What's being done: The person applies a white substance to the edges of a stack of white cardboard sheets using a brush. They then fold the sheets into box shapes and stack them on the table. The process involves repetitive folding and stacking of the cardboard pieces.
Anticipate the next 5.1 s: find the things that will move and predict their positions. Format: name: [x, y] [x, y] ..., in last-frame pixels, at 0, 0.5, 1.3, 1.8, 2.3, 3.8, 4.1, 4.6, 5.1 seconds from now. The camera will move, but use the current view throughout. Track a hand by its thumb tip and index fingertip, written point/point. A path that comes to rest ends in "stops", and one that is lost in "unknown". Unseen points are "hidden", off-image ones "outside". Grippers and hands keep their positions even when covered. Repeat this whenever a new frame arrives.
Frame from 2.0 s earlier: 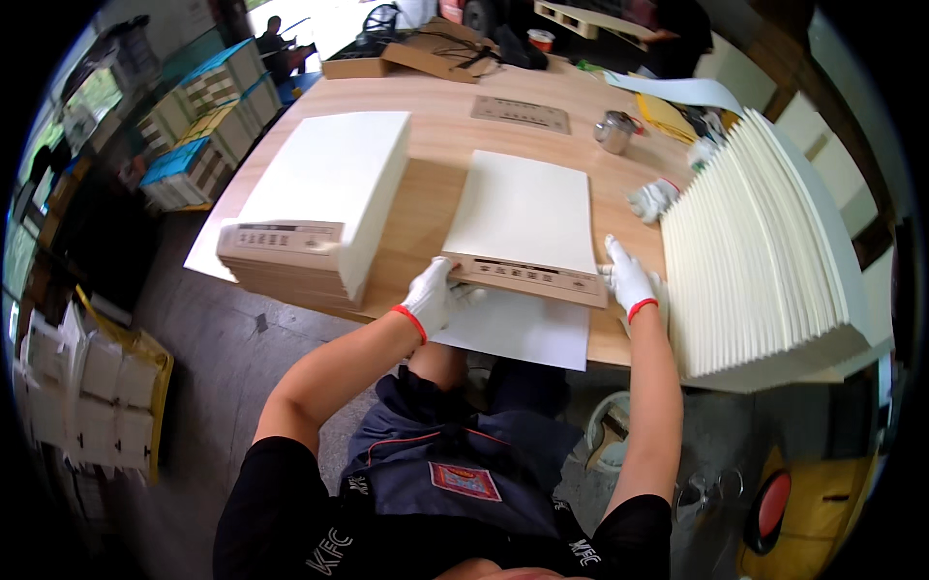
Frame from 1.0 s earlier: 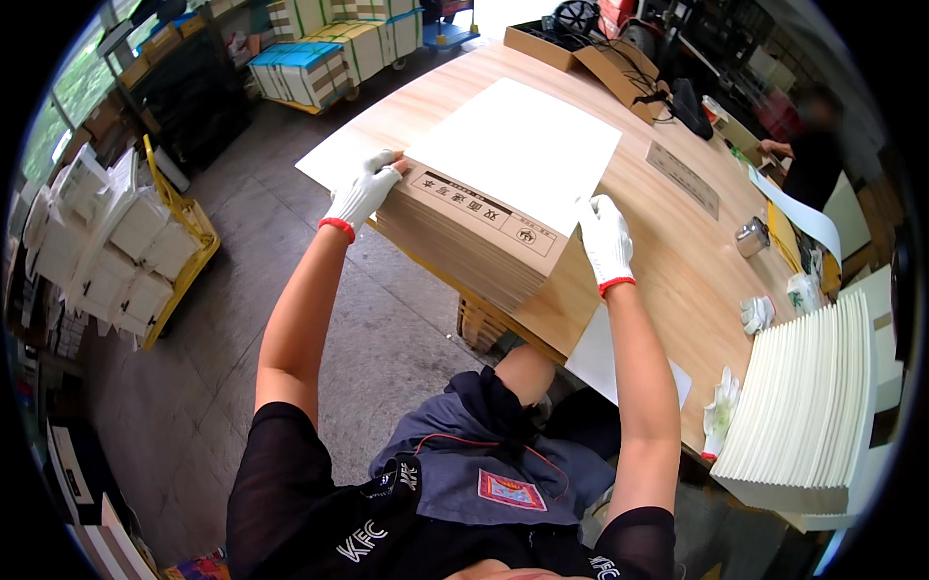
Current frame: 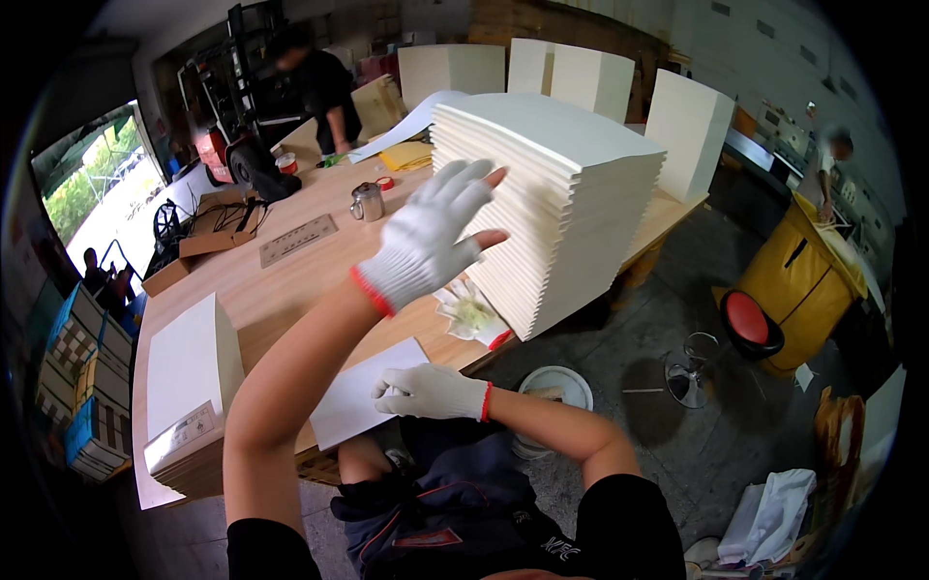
white paper pad: [549, 125] [550, 127] [558, 119] [427, 189] [354, 337] stops
brown printed header strip with white back: [363, 391] [363, 391] [363, 391] [363, 391] [363, 391] [384, 414] stops
left hand: [497, 237]/[500, 177] [516, 180]/[539, 164] [540, 123]/[545, 131] [324, 244]/[328, 235] [313, 389]/[301, 378] [337, 438]/[310, 419] [338, 439]/[309, 421] [337, 433]/[311, 402] [359, 443]/[340, 401]
right hand: [386, 406]/[385, 396] [471, 369]/[461, 360] [675, 189]/[665, 154] [528, 286]/[497, 297] [415, 336]/[425, 341] [428, 378]/[433, 342] stops

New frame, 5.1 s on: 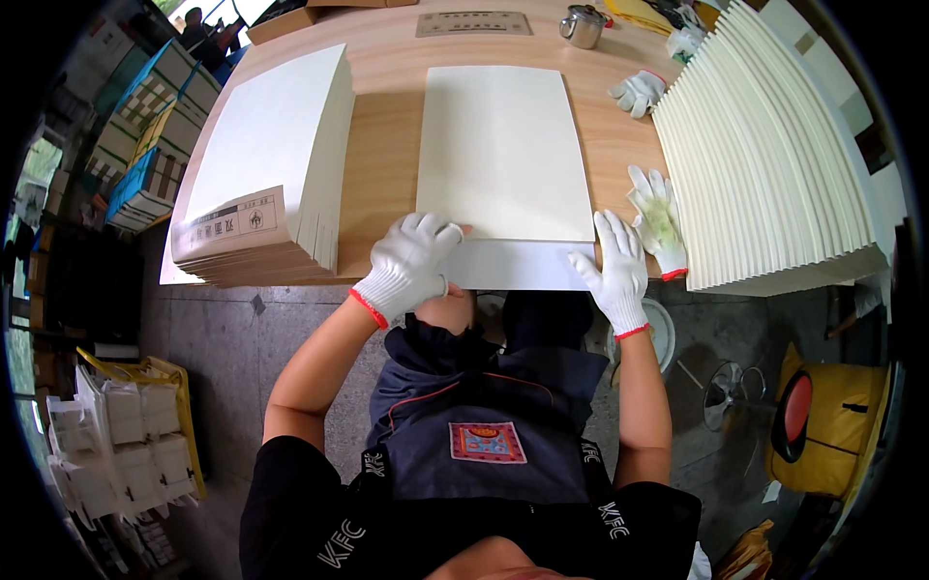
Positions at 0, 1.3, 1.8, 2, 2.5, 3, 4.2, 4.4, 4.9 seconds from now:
white paper pad: [501, 151] [503, 143] [503, 147] [501, 145] [504, 138] [510, 143] [509, 140] [508, 136] [487, 135]
brown printed header strip with white back: [508, 265] [506, 216] [502, 220] [503, 219] [506, 217] [524, 221] [510, 215] [507, 211] [495, 182]
stained white glove with red cuff: [659, 220] [659, 220] [659, 220] [659, 220] [653, 205] [434, 238] [655, 219] stops
left hand: [456, 291]/[461, 232] [463, 206]/[447, 201] [446, 217]/[431, 202] [447, 211]/[471, 172] [452, 205]/[526, 224] [520, 235]/[521, 202] [418, 235]/[426, 227] [415, 208]/[427, 207] [409, 175]/[404, 155]
right hand: [573, 254]/[604, 215] [543, 215]/[573, 216] [540, 212]/[560, 211] [537, 210]/[558, 209] [644, 214]/[648, 196] [462, 245]/[463, 243] [584, 241]/[568, 216] [579, 242]/[568, 220] [570, 148]/[558, 152]

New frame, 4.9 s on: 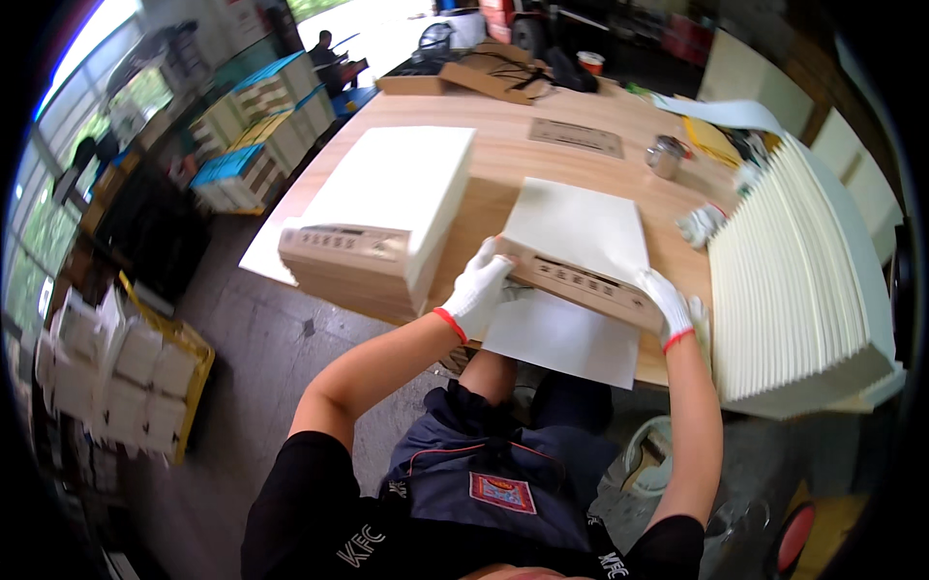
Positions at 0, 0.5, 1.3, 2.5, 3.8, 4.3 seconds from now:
white paper pad: [578, 244] [397, 155] [406, 186] stops
white paper pad: [849, 239] [849, 239] [849, 239] [869, 268] [845, 239] [585, 259]
brown printed header strip with white back: [576, 284] [362, 225] [363, 235] stops
left hand: [511, 259]/[509, 241] [288, 197]/[299, 188] [332, 205]/[321, 161] [854, 286]/[856, 276] [807, 191]/[805, 211] [506, 255]/[504, 232]
right hand: [641, 270]/[630, 271] [486, 179]/[478, 179] [452, 213]/[465, 212] [855, 414]/[865, 393] [863, 399]/[869, 382] [653, 303]/[645, 306]

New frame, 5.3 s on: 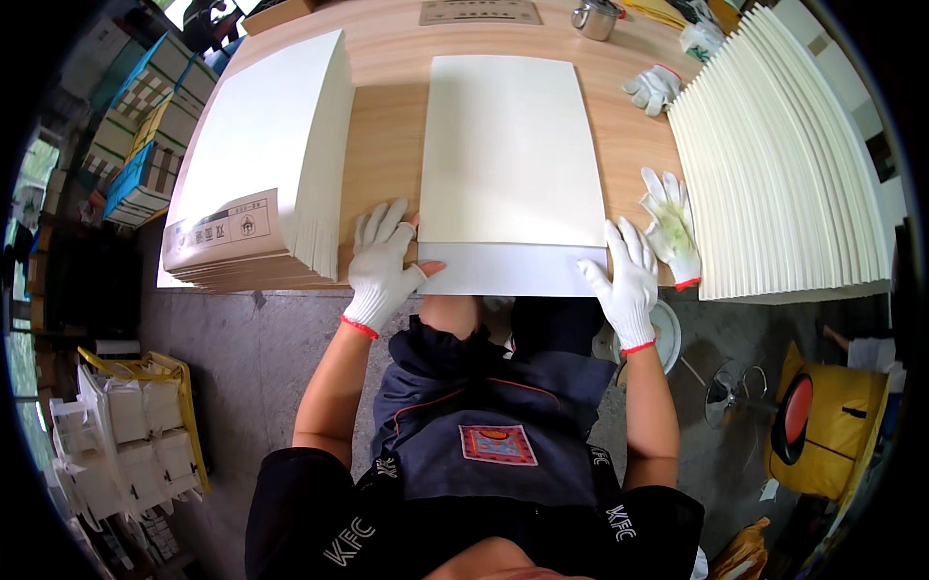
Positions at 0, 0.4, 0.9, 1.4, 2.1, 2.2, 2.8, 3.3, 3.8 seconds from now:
brown printed header strip with white back: [512, 270] [511, 270] [512, 271] [513, 271] [533, 272] [528, 264] [517, 223] stops
left hand: [435, 268]/[410, 218] [438, 270]/[413, 224] [432, 269]/[409, 220] [436, 267]/[416, 218] [454, 271]/[471, 252] [455, 255]/[461, 242] [452, 214]/[435, 211] [448, 219]/[431, 211] [455, 208]/[441, 200]
right hand: [581, 263]/[613, 225] [582, 265]/[615, 225] [580, 262]/[612, 222] [580, 261]/[614, 219] [576, 246]/[593, 223] [562, 225]/[585, 231] [558, 195]/[561, 199] [557, 198]/[558, 199] [563, 189]/[563, 193]

